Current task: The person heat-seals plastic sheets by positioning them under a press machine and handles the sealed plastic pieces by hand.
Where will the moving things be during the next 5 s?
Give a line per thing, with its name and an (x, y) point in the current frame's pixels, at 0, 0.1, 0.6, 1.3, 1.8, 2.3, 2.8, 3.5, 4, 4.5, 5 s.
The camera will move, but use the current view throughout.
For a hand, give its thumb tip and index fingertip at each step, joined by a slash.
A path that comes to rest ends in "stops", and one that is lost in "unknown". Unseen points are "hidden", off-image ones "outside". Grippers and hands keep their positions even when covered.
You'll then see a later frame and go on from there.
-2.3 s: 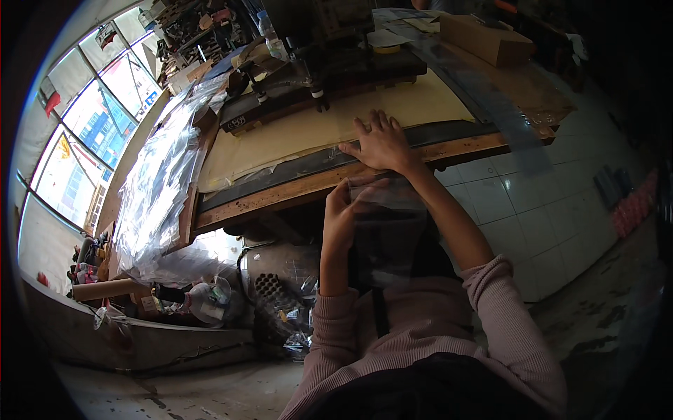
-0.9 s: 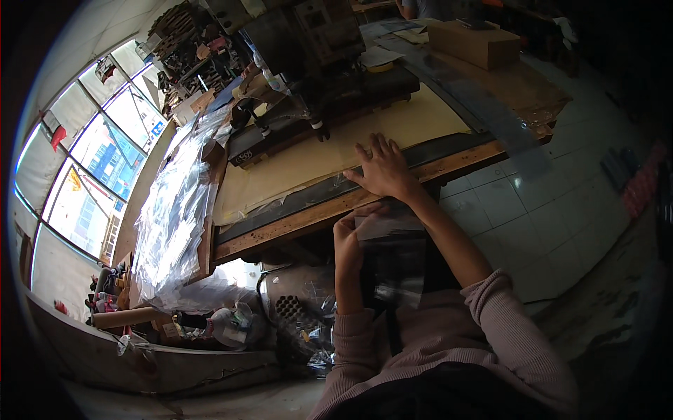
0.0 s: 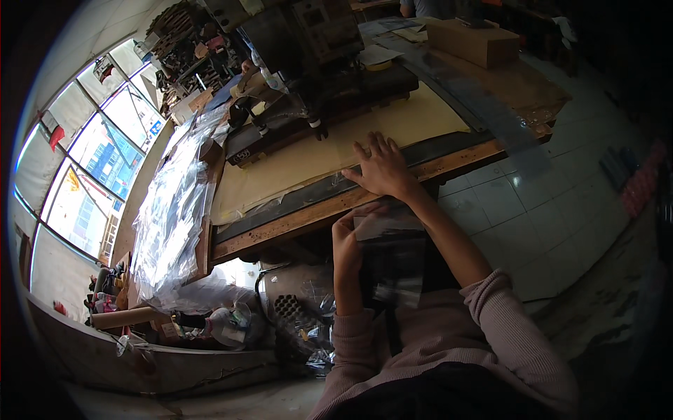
left hand: (375, 214)/(378, 206) (375, 214)/(378, 206) (375, 213)/(377, 205) (375, 214)/(378, 205) (378, 212)/(378, 201) (377, 218)/(382, 215) (387, 245)/(396, 239) (388, 244)/(396, 239) (392, 242)/(401, 236) stops

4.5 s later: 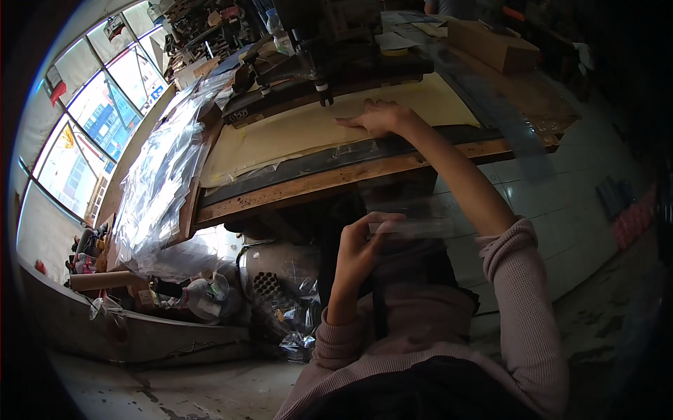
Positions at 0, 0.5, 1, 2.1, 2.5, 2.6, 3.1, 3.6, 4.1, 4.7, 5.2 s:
long clear plastic sheet: (400, 202) (399, 202) (397, 202) (399, 202) (400, 201) (400, 201) (399, 202) (393, 195) (384, 169) stops
left hand: (393, 220)/(400, 218) (392, 222)/(400, 220) (390, 223)/(397, 220) (395, 223)/(402, 219) (393, 221)/(400, 217) (393, 221)/(401, 218) (391, 223)/(399, 218) (381, 209)/(388, 206) (367, 170)/(375, 170) (369, 167)/(374, 164) (369, 166)/(373, 163)
right hand: (373, 127)/(336, 121) (385, 117)/(369, 115) (377, 118)/(372, 116) (379, 129)/(347, 119) (378, 133)/(340, 119) (379, 135)/(340, 122) (368, 140)/(356, 117) (370, 158)/(382, 138) (362, 133)/(375, 119) (363, 130)/(373, 112) (362, 129)/(372, 111)

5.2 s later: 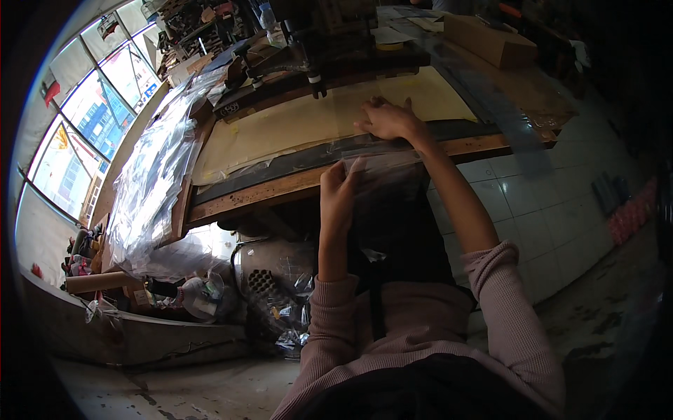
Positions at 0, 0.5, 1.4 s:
left hand: (363, 161)/(367, 158) (359, 163)/(362, 161) (358, 169)/(361, 171)

